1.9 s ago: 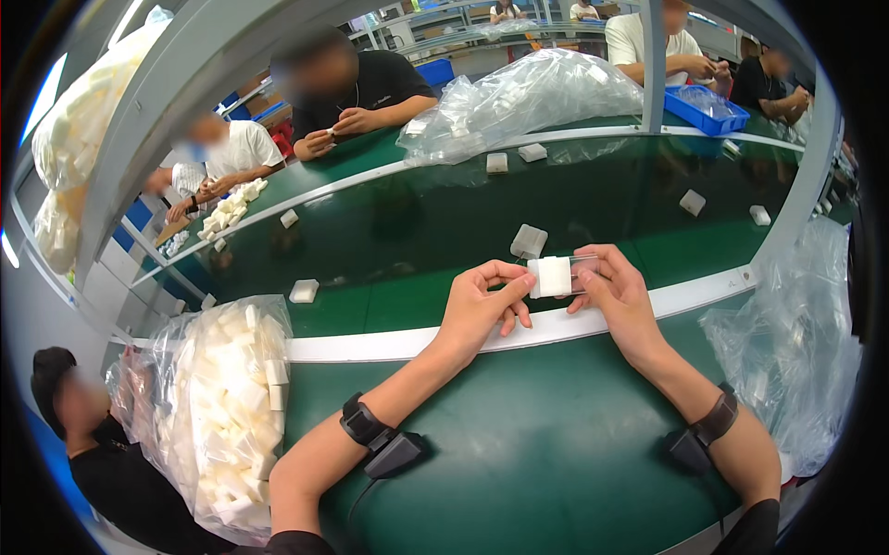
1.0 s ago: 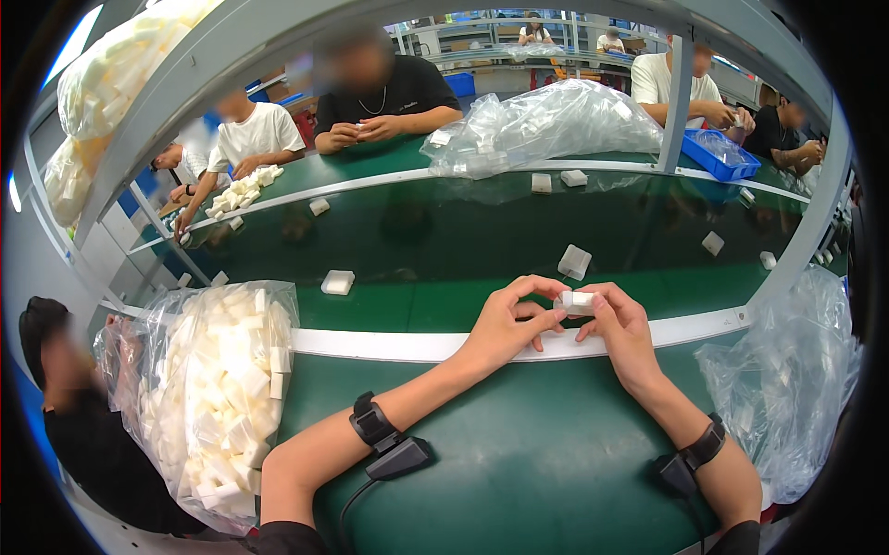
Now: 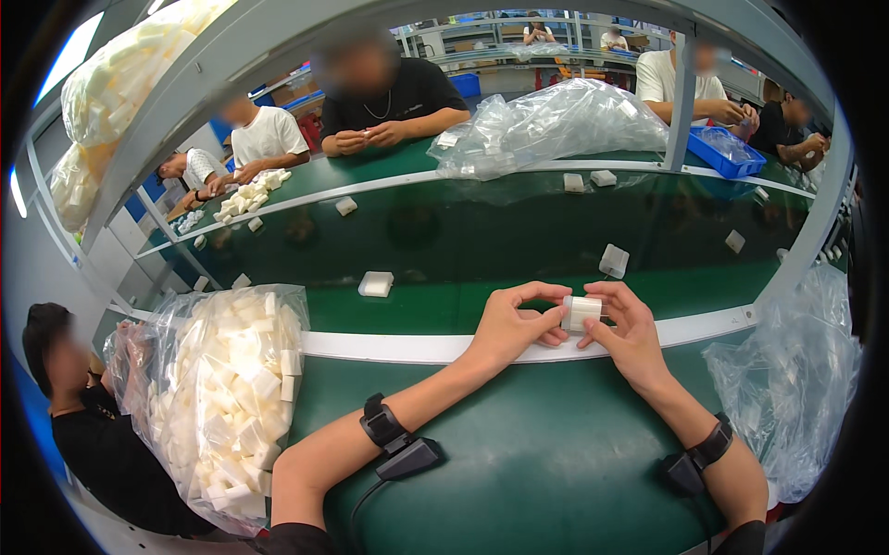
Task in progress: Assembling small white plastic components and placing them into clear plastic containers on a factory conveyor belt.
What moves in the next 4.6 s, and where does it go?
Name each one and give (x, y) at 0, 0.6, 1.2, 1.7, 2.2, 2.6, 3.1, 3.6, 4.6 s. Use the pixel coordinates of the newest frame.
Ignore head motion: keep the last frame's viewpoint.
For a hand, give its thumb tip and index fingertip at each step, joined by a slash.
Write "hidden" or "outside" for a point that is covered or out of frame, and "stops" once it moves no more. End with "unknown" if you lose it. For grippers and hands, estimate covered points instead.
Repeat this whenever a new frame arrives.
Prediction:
left hand: (562, 307)/(565, 293) (563, 310)/(566, 295) (562, 315)/(566, 308) (562, 313)/(561, 303) (563, 310)/(565, 296) (563, 315)/(564, 308) (571, 317)/(568, 313) (570, 323)/(567, 316) (574, 335)/(573, 302)
right hand: (588, 320)/(585, 290) (588, 321)/(584, 295) (588, 318)/(584, 297) (584, 318)/(581, 299) (585, 322)/(586, 293) (587, 320)/(585, 304) (591, 318)/(590, 309) (586, 322)/(583, 306) (577, 340)/(582, 301)

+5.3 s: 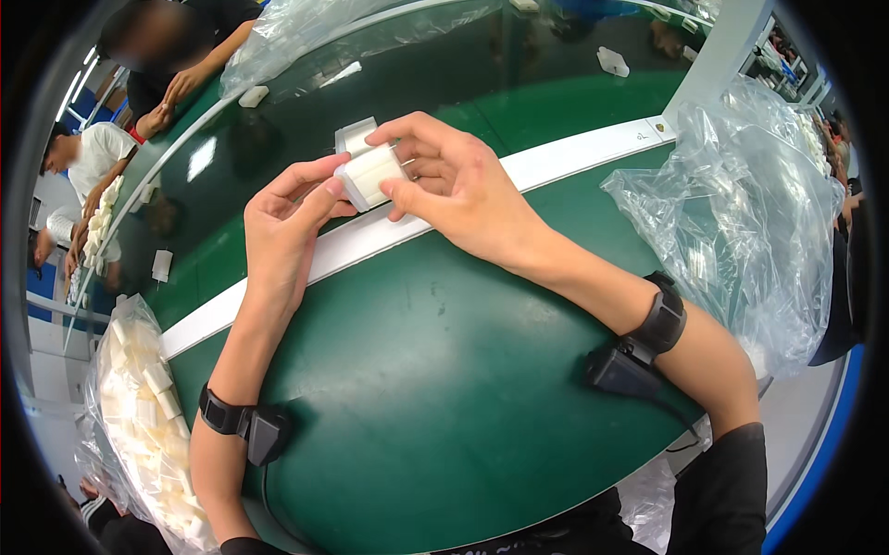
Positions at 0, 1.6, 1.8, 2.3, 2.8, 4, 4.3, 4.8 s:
white plug charger: (372, 176) (349, 210) (317, 198) (327, 205) (304, 193) (313, 185) (317, 209) (308, 201)
clear plastic sleeve: (369, 179) (350, 214) (318, 202) (328, 209) (305, 196) (315, 190) (318, 212) (309, 205)
left hand: (335, 180)/(345, 160) (387, 223)/(394, 173) (366, 225)/(351, 162) (368, 228)/(361, 156) (372, 225)/(356, 142) (374, 218)/(345, 132) (379, 236)/(355, 161) (375, 231)/(353, 151)
right hand: (385, 190)/(371, 146) (403, 188)/(396, 150) (385, 221)/(379, 148) (389, 225)/(383, 153) (383, 218)/(364, 135) (395, 209)/(374, 129) (395, 225)/(366, 153) (394, 222)/(363, 148)

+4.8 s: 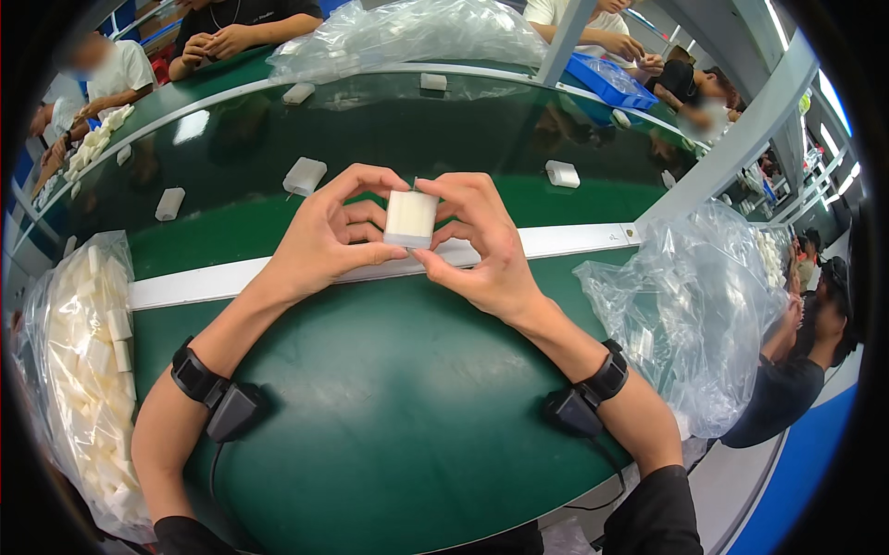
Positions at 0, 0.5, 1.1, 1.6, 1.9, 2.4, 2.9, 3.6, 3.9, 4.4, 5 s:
white plug charger: (411, 216) (411, 205) (394, 211) (402, 218) (399, 211) (401, 220) (404, 232) (496, 165) stops
clear plastic sleeve: (411, 219) (411, 207) (394, 214) (402, 221) (398, 214) (400, 223) (403, 234) (496, 165) stops
white plug charger: (169, 204) (169, 204) (169, 204) (169, 204) (169, 204) (169, 204) (249, 169) (315, 183) (382, 179) (444, 236) (389, 198)
left hand: (403, 257)/(403, 187) (402, 256)/(409, 179) (397, 240)/(407, 174) (401, 249)/(412, 189) (402, 245)/(409, 178) (395, 250)/(404, 187) (278, 191)/(261, 156) (315, 195)/(312, 158) (370, 187)/(371, 162) (414, 238)/(416, 203) (371, 194)/(379, 170)
right hand: (418, 255)/(419, 188) (426, 248)/(427, 175) (425, 249)/(418, 182) (425, 250)/(416, 188) (423, 248)/(424, 183) (421, 251)/(422, 193) (417, 243)/(425, 193) (436, 281)/(434, 266) (658, 311)/(658, 309) (607, 356)/(631, 327) (446, 215)/(445, 213)

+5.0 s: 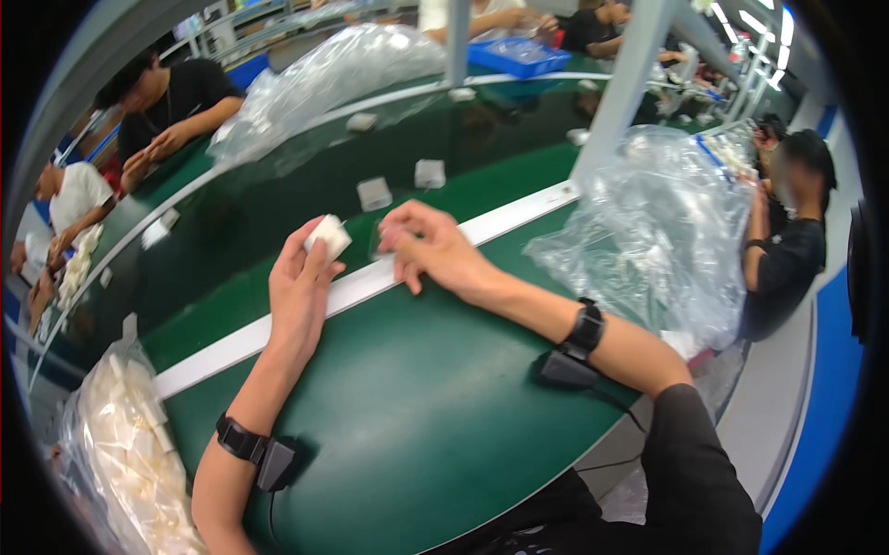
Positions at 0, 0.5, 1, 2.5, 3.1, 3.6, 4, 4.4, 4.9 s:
white plug charger: (328, 239) (342, 241) (333, 247) (345, 242) (377, 241) (376, 243) (374, 248) (373, 251) (360, 256)
clear plastic sleeve: (383, 241) (374, 235) (369, 240) (372, 238) (357, 243) (357, 248) (363, 253) stops
left hand: (321, 240)/(322, 219) (326, 240)/(328, 228) (329, 243)/(320, 226) (320, 244)/(318, 232) (348, 266)/(338, 229) (341, 260)/(331, 232) (341, 259)/(340, 240) (349, 264)/(351, 254) (345, 258)/(346, 244)
right hand: (382, 235)/(385, 233) (384, 238)/(367, 226) (376, 238)/(358, 231) (381, 238)/(375, 230) (373, 264)/(364, 226) (377, 254)/(361, 228) (378, 260)/(369, 240) (383, 256)/(375, 239) (381, 263)/(373, 243)

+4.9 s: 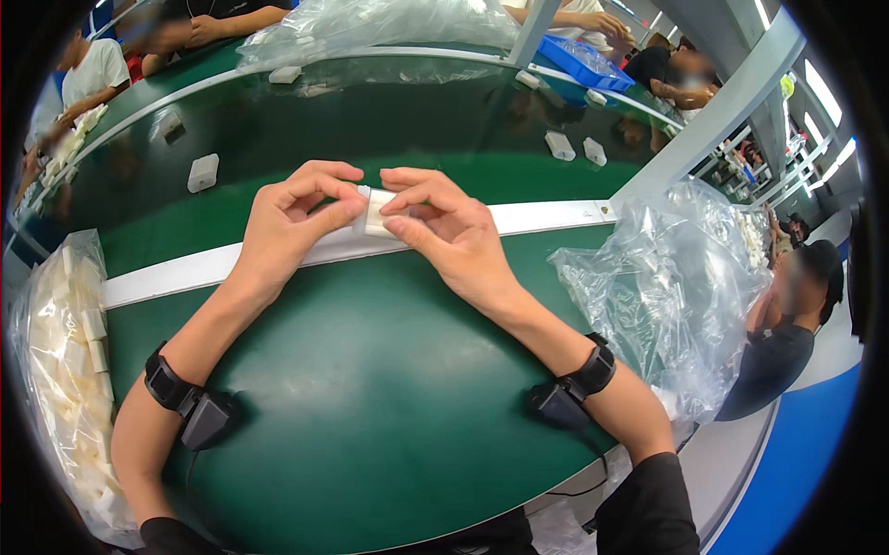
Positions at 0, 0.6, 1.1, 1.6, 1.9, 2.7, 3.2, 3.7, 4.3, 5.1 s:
white plug charger: (383, 212) (388, 212) (392, 218) (385, 232) (371, 222) (388, 204) (382, 223) (391, 216) (409, 213) (410, 221)
clear plastic sleeve: (381, 212) (384, 212) (387, 218) (384, 235) (371, 224) (387, 207) (382, 225) (389, 219) (408, 216) (406, 222)
left hand: (351, 207)/(357, 192) (354, 214)/(360, 196) (354, 226)/(362, 214) (376, 266)/(389, 194) (371, 261)/(364, 203) (366, 239)/(369, 165) (377, 262)/(392, 175) (369, 249)/(379, 183) (387, 240)/(400, 188) (382, 223)/(393, 207)
right hand: (392, 227)/(389, 201) (395, 218)/(390, 193) (396, 220)/(394, 200) (395, 222)/(409, 175) (385, 256)/(382, 185) (399, 245)/(398, 168) (387, 265)/(374, 180) (392, 249)/(397, 184) (401, 243)/(415, 191) (416, 224)/(425, 191)

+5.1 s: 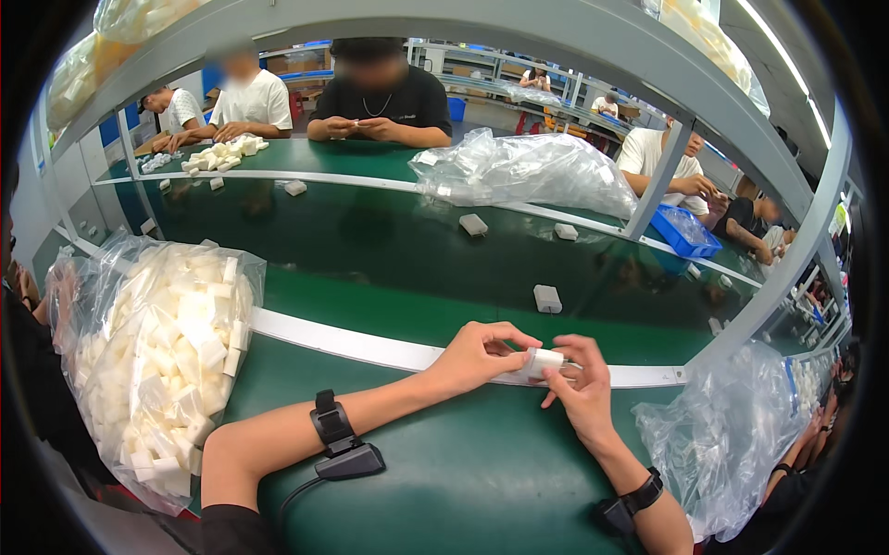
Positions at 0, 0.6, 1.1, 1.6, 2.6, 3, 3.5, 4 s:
left hand: (528, 360)/(535, 350) (527, 376)/(542, 353) (525, 386)/(528, 353) (536, 375)/(538, 342) (535, 376)/(531, 353) (532, 371)/(539, 336) (535, 379)/(546, 336) (535, 379)/(545, 332)
right hand: (550, 366)/(561, 344) (546, 369)/(553, 345) (533, 391)/(545, 348) (540, 378)/(551, 343) (540, 376)/(548, 346) (547, 367)/(552, 340) (539, 380)/(552, 337) (543, 377)/(551, 336)

